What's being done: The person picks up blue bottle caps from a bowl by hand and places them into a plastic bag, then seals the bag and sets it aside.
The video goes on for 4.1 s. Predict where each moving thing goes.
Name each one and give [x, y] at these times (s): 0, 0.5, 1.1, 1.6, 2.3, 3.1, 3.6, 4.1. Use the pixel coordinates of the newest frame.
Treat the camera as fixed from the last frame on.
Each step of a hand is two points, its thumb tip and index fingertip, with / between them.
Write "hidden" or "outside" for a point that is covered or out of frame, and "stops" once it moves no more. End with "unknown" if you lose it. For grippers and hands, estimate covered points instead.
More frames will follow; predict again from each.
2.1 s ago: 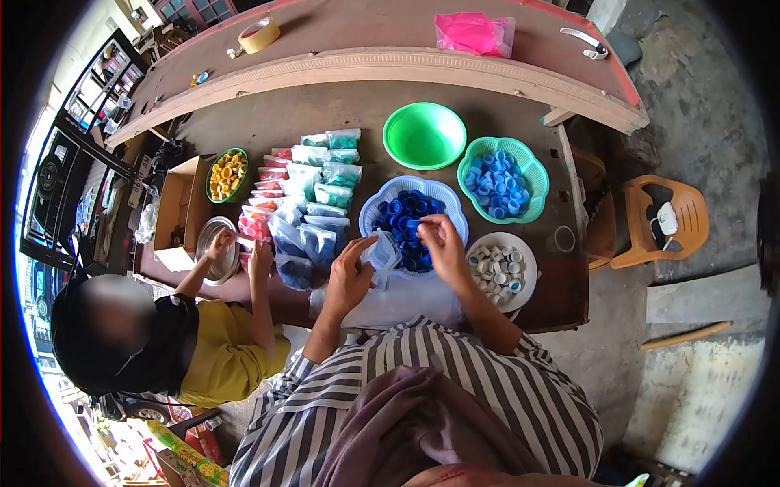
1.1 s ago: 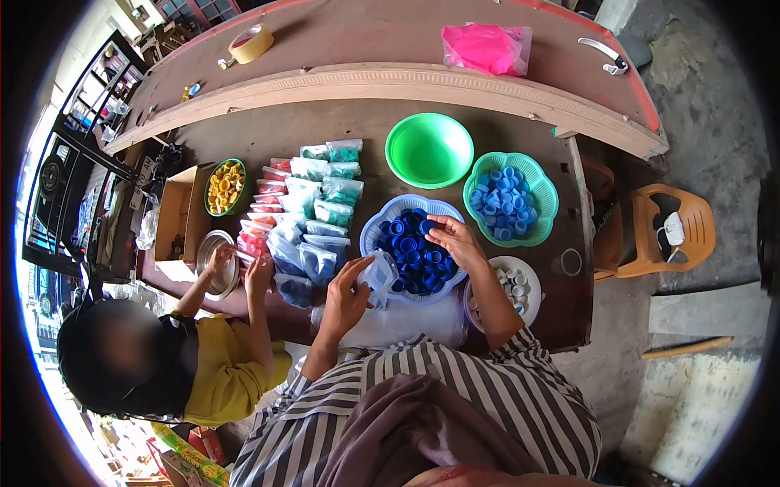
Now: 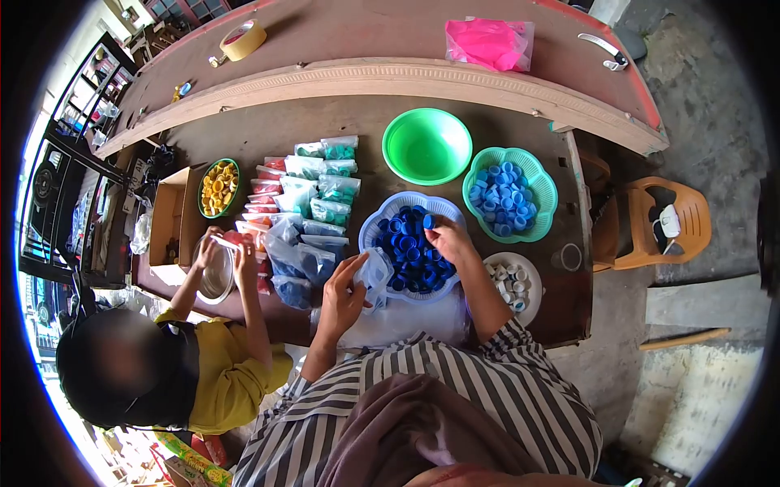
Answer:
clear plastic bag: [375, 276] [379, 286] [374, 286] [377, 290] [367, 287] [364, 290] [362, 286] [370, 292]
dark blue bottle cap: [428, 222] [383, 272] hidden hidden hidden hidden hidden hidden
dark blue bottle cap: hidden hidden [434, 227] [394, 267] hidden hidden hidden hidden
dark blue bottle cap: hidden hidden hidden hidden hidden hidden [419, 218] [367, 287]
left hand: [358, 285]/[368, 254] [364, 294]/[373, 261] [356, 296]/[365, 264] [362, 300]/[370, 268] [351, 297]/[358, 266] [347, 302]/[353, 269] [344, 298]/[351, 265] [355, 296]/[362, 264]
right hand: [432, 222]/[430, 218] [391, 265]/[384, 259] [434, 226]/[432, 221] [398, 278]/[398, 257] [425, 228]/[425, 223] [407, 236]/[405, 229] [414, 219]/[422, 210] [380, 296]/[374, 281]

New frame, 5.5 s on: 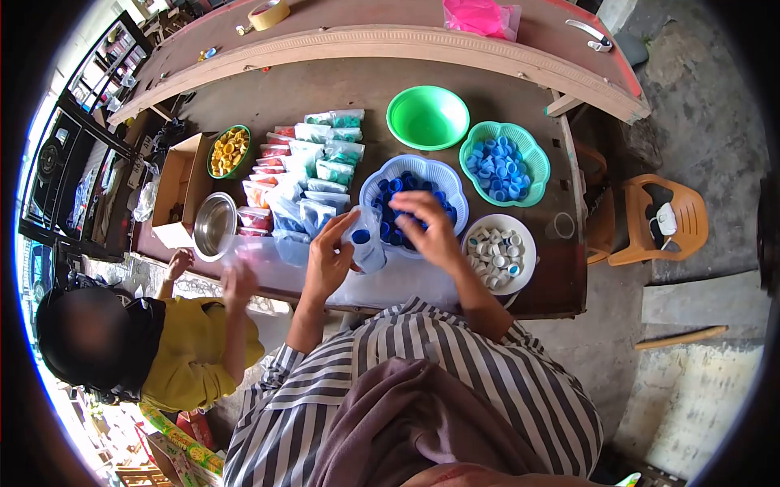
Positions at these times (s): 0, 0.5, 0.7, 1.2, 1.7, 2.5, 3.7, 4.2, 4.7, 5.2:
clear plastic bag: [367, 242] [364, 232] [366, 229] [365, 221] [362, 220] [353, 234] [362, 237] [382, 227] [408, 224] [401, 224]
left hand: [346, 246]/[358, 213] [345, 242]/[359, 210] [347, 239]/[361, 208] [349, 232]/[364, 203] [345, 231]/[359, 204] [338, 244]/[349, 214] [349, 243]/[361, 215] [358, 221]/[354, 184] [395, 281]/[398, 251] [388, 283]/[388, 265]
right hand: [399, 221]/[396, 206] [444, 232]/[440, 232] [439, 209]/[429, 208] [431, 216]/[422, 215] [427, 213]/[423, 217] [409, 227]/[410, 223] [386, 226]/[378, 209] [383, 257]/[385, 241] [413, 227]/[408, 220] [428, 203]/[428, 197]

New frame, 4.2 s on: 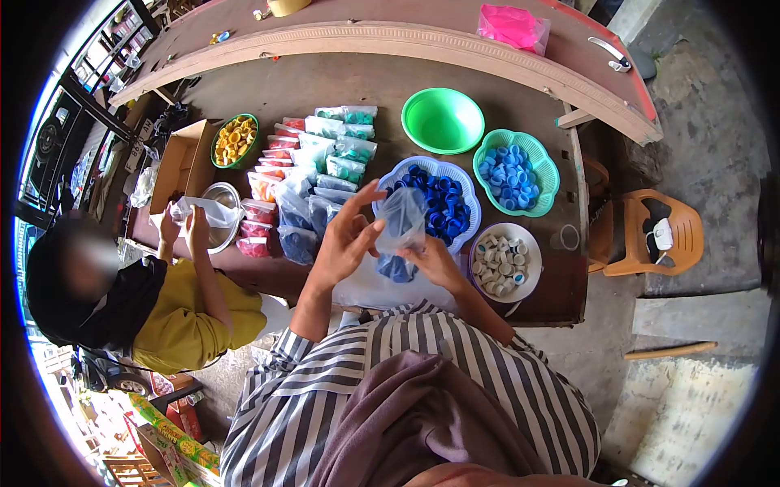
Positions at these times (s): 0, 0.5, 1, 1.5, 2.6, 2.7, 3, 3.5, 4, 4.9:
clear plastic bag: [400, 231] [426, 230] [419, 230] [424, 212] [430, 242] [432, 245] [427, 268] [429, 252] [440, 214] [427, 235]
left hand: [382, 226]/[379, 187] [410, 287]/[413, 256] [402, 288]/[402, 270] [403, 265]/[406, 242] [407, 258]/[409, 249] [410, 265]/[409, 258] [420, 276]/[412, 271] [416, 272]/[409, 266] [425, 220]/[421, 202] [408, 255]/[398, 256]
right hand: [396, 261]/[398, 244] [432, 233]/[426, 226] [449, 211]/[448, 204] [465, 192]/[471, 185] [478, 223]/[481, 216] [475, 231]/[484, 211] [435, 256]/[450, 239] [451, 247]/[453, 215] [460, 214]/[459, 209] [444, 260]/[450, 257]

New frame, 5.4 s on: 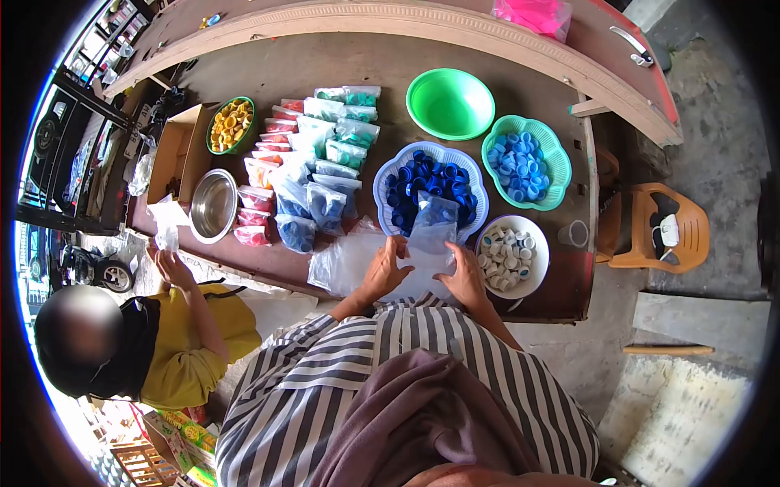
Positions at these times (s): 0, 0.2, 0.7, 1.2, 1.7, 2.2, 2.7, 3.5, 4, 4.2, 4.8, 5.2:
clear plastic bag: [431, 229] [434, 226] [434, 226] [436, 227] [439, 229] [440, 229] [438, 228] [315, 260] [291, 247] stops
left hand: [413, 270]/[402, 241] [409, 268]/[413, 230] [408, 263]/[417, 246] [417, 240]/[409, 239] [424, 238]/[423, 218] [424, 242]/[445, 216] [429, 216]/[429, 204] [306, 261]/[302, 252] [280, 239]/[276, 238] [277, 239]/[264, 240] [305, 258]/[327, 223] outside
right hand: [440, 271]/[447, 247] [449, 269]/[449, 245] [454, 269]/[455, 251] [453, 245]/[468, 236] [455, 235]/[464, 237] [446, 236]/[457, 231] [459, 212]/[467, 212] [414, 264]/[415, 261] [420, 264]/[420, 258] [420, 265]/[420, 260] [429, 271]/[429, 264] [445, 281]/[444, 274]

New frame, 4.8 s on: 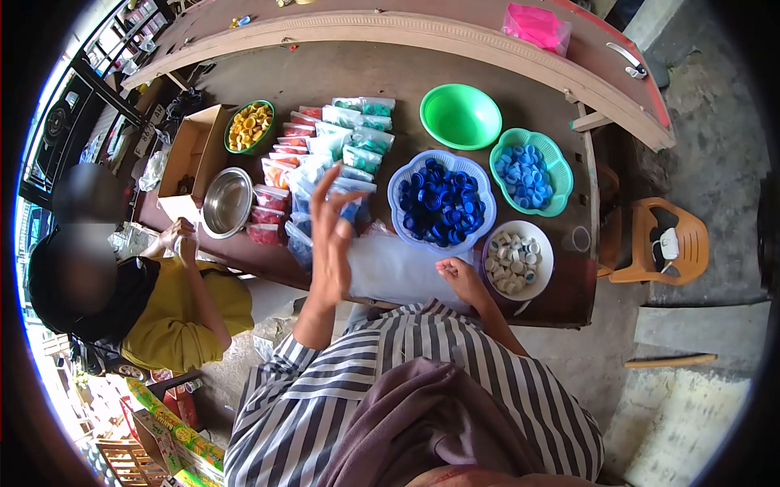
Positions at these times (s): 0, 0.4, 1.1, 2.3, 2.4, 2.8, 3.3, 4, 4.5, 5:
left hand: [338, 225]/[357, 200] outside outside [398, 219]/[401, 203] [407, 242]/[405, 220] [407, 257]/[408, 228] [402, 260]/[409, 225] [401, 261]/[410, 225] [401, 261]/[409, 225] [379, 270]/[382, 250]
right hand: [440, 271]/[439, 264] [454, 282]/[453, 275] [459, 276]/[457, 270] [438, 239]/[444, 232] [439, 239]/[445, 232] [438, 237]/[447, 231] [438, 237]/[446, 231] [441, 229]/[444, 216] [440, 222]/[448, 210] [449, 279]/[454, 273]

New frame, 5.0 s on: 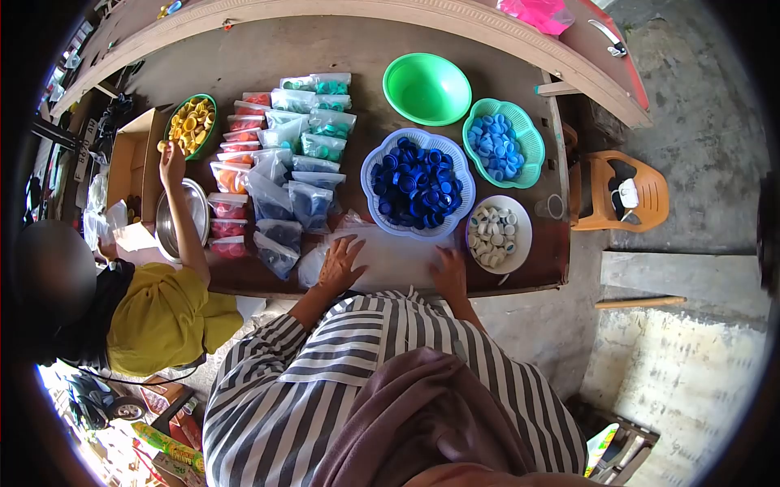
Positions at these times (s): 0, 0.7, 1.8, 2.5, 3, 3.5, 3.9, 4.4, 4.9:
clear plastic bag: [396, 262] [399, 258] [426, 230] [400, 241] [398, 249] [398, 247] [397, 246] [393, 240] [372, 220]
left hand: [363, 266]/[363, 245] [382, 267]/[378, 230] [381, 249]/[374, 233] [403, 237]/[398, 231] [395, 238]/[382, 237] [400, 262]/[388, 212] [388, 250]/[392, 235] [383, 248]/[385, 224] [365, 229]/[365, 204]
right hand: [434, 262]/[438, 256] [423, 266]/[424, 260] [449, 207]/[454, 204] [402, 246]/[405, 242] [410, 244]/[413, 238] [420, 234]/[419, 226] [412, 226]/[414, 209] [402, 243]/[392, 226] [413, 193]/[414, 161]

